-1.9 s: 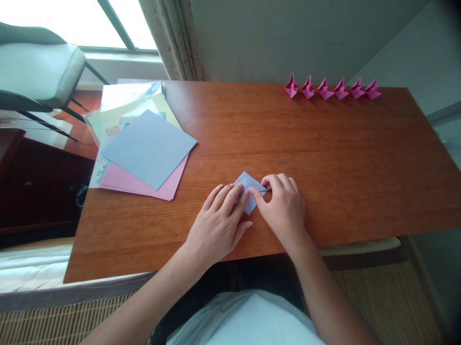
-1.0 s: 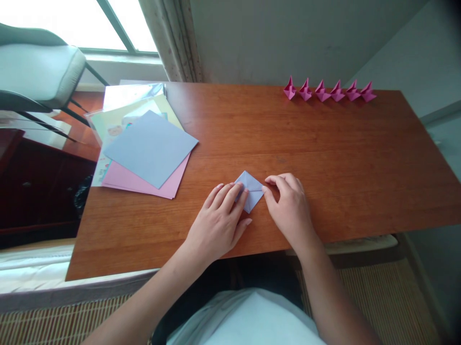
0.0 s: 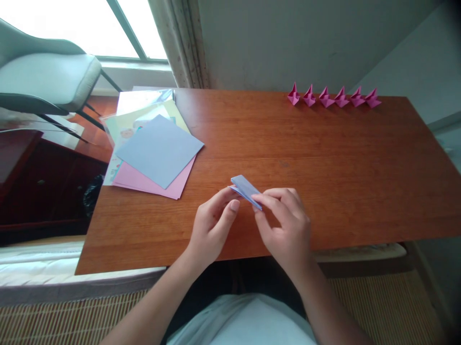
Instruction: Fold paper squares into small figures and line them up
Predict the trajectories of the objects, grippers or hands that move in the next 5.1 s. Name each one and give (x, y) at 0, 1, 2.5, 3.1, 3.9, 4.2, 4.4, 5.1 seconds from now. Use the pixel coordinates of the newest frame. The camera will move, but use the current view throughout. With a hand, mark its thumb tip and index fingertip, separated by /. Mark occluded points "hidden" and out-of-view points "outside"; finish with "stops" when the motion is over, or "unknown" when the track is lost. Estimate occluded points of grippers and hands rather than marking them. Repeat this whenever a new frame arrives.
folded light blue origami paper: (246, 192) (258, 203) (256, 204) (255, 196) stops
left hand: (238, 201)/(246, 191) (239, 199)/(247, 182) (247, 210)/(256, 201) (254, 205)/(255, 204) (243, 200)/(250, 189) (241, 199)/(249, 189) (247, 205)/(254, 200) (248, 208)/(254, 206)
right hand: (261, 205)/(249, 200) (267, 197)/(264, 189) (275, 209)/(261, 204) (274, 206)/(262, 203) (264, 195)/(260, 196) (264, 196)/(260, 197) (267, 201)/(262, 203) (268, 206)/(263, 209)

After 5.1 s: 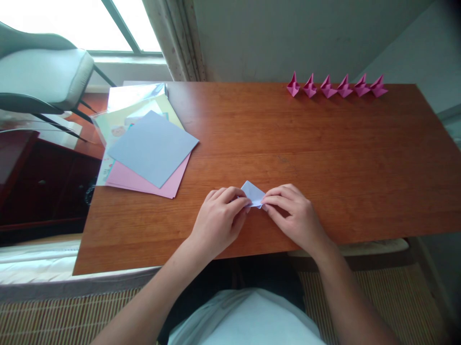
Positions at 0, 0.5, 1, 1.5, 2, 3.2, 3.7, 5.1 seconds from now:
left hand: (246, 206)/(252, 203) (241, 198)/(247, 185) (240, 197)/(246, 185) (237, 198)/(241, 189) (248, 219)/(257, 199) (251, 226)/(251, 201) (243, 234)/(239, 203) (248, 238)/(245, 204)
right hand: (266, 204)/(260, 207) (259, 192)/(258, 193) stops

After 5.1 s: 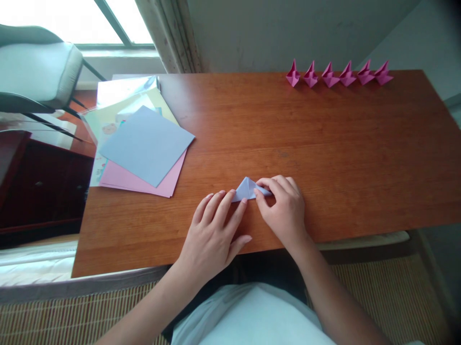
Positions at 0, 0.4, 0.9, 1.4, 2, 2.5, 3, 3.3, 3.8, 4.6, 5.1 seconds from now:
left hand: (248, 235)/(245, 201) (245, 233)/(243, 200) (245, 231)/(242, 200) (241, 238)/(234, 199) (256, 233)/(252, 199) (260, 229)/(253, 196) (260, 227)/(253, 196) (263, 232)/(253, 197) (267, 235)/(255, 197) (246, 241)/(234, 200) (258, 233)/(249, 196)
right hand: (258, 190)/(257, 189) (258, 190)/(257, 188) (258, 190)/(258, 188) (256, 190)/(257, 189) (256, 189)/(256, 189) (260, 190)/(257, 190) (277, 192)/(263, 188) (258, 192)/(257, 182) (261, 191)/(256, 182) (261, 192)/(254, 180) (258, 195)/(245, 184)

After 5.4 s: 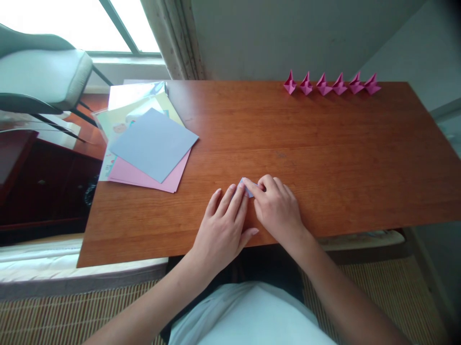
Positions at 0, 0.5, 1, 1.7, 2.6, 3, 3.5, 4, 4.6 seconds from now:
folded light blue origami paper: (249, 190) (249, 188) (252, 190) (252, 192) hidden hidden hidden (240, 252) (254, 174)
left hand: (257, 227)/(248, 194) (247, 210)/(248, 192) (246, 198)/(251, 180) (247, 198)/(246, 191) (245, 190)/(255, 184) (232, 264)/(241, 247) (223, 246)/(231, 236) (229, 257)/(237, 255) (251, 190)/(257, 193)
right hand: (256, 193)/(244, 180) (261, 196)/(258, 183) (264, 193)/(256, 185) (274, 194)/(266, 180) (265, 195)/(259, 184) (265, 201)/(258, 194) (263, 203)/(255, 200) (263, 204)/(252, 203) (267, 181)/(256, 180)

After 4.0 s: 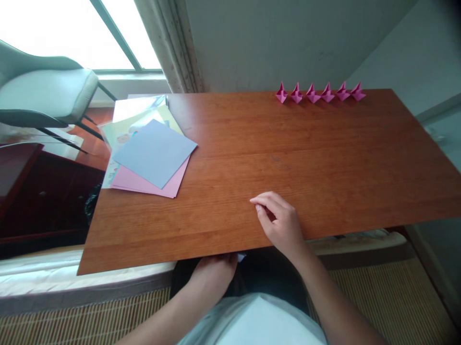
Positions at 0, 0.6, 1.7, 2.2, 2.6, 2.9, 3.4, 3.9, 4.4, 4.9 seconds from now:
folded light blue origami paper: (240, 257) (250, 178) (248, 172) (244, 175) (244, 166) stops
left hand: (229, 262)/(237, 261) (248, 193)/(253, 195) (244, 171)/(234, 171) (243, 183)/(247, 162) (245, 178)/(243, 160) (246, 174)/(246, 160) (246, 174)/(249, 161) (246, 174)/(243, 155) (245, 176)/(237, 153) (240, 178)/(233, 149)
right hand: (260, 206)/(250, 206) (262, 183)/(252, 183) (252, 174)/(250, 169) (246, 170)/(245, 164) (246, 171)/(246, 151) (241, 177)/(242, 153) (239, 180)/(238, 154) (242, 181)/(240, 153) (244, 182)/(238, 154) (247, 176)/(239, 168)

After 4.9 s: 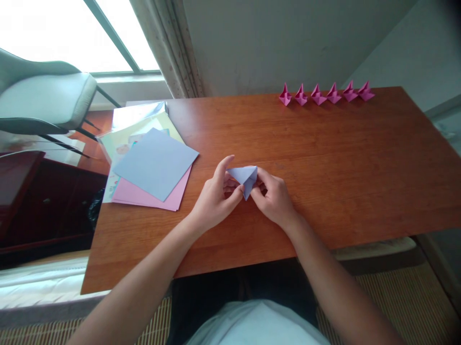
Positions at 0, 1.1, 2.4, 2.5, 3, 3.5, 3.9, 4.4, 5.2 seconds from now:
folded light blue origami paper: (245, 178) (240, 188) (242, 182) (242, 181) (246, 191) (253, 189) (253, 188) (248, 179) (246, 181)
left hand: (245, 189)/(236, 158) (232, 189)/(247, 173) (250, 184)/(245, 183) (250, 185)/(243, 183) (254, 196)/(248, 199) (258, 196)/(250, 196) (257, 192)/(248, 196) (248, 184)/(242, 190) (248, 183)/(243, 187)
right hand: (252, 186)/(243, 178) (245, 192)/(240, 169) (257, 185)/(242, 177) (257, 186)/(245, 175) (249, 186)/(245, 185) (256, 179)/(255, 184) (255, 176)/(253, 179) (251, 178)/(249, 185) (248, 181)/(248, 187)

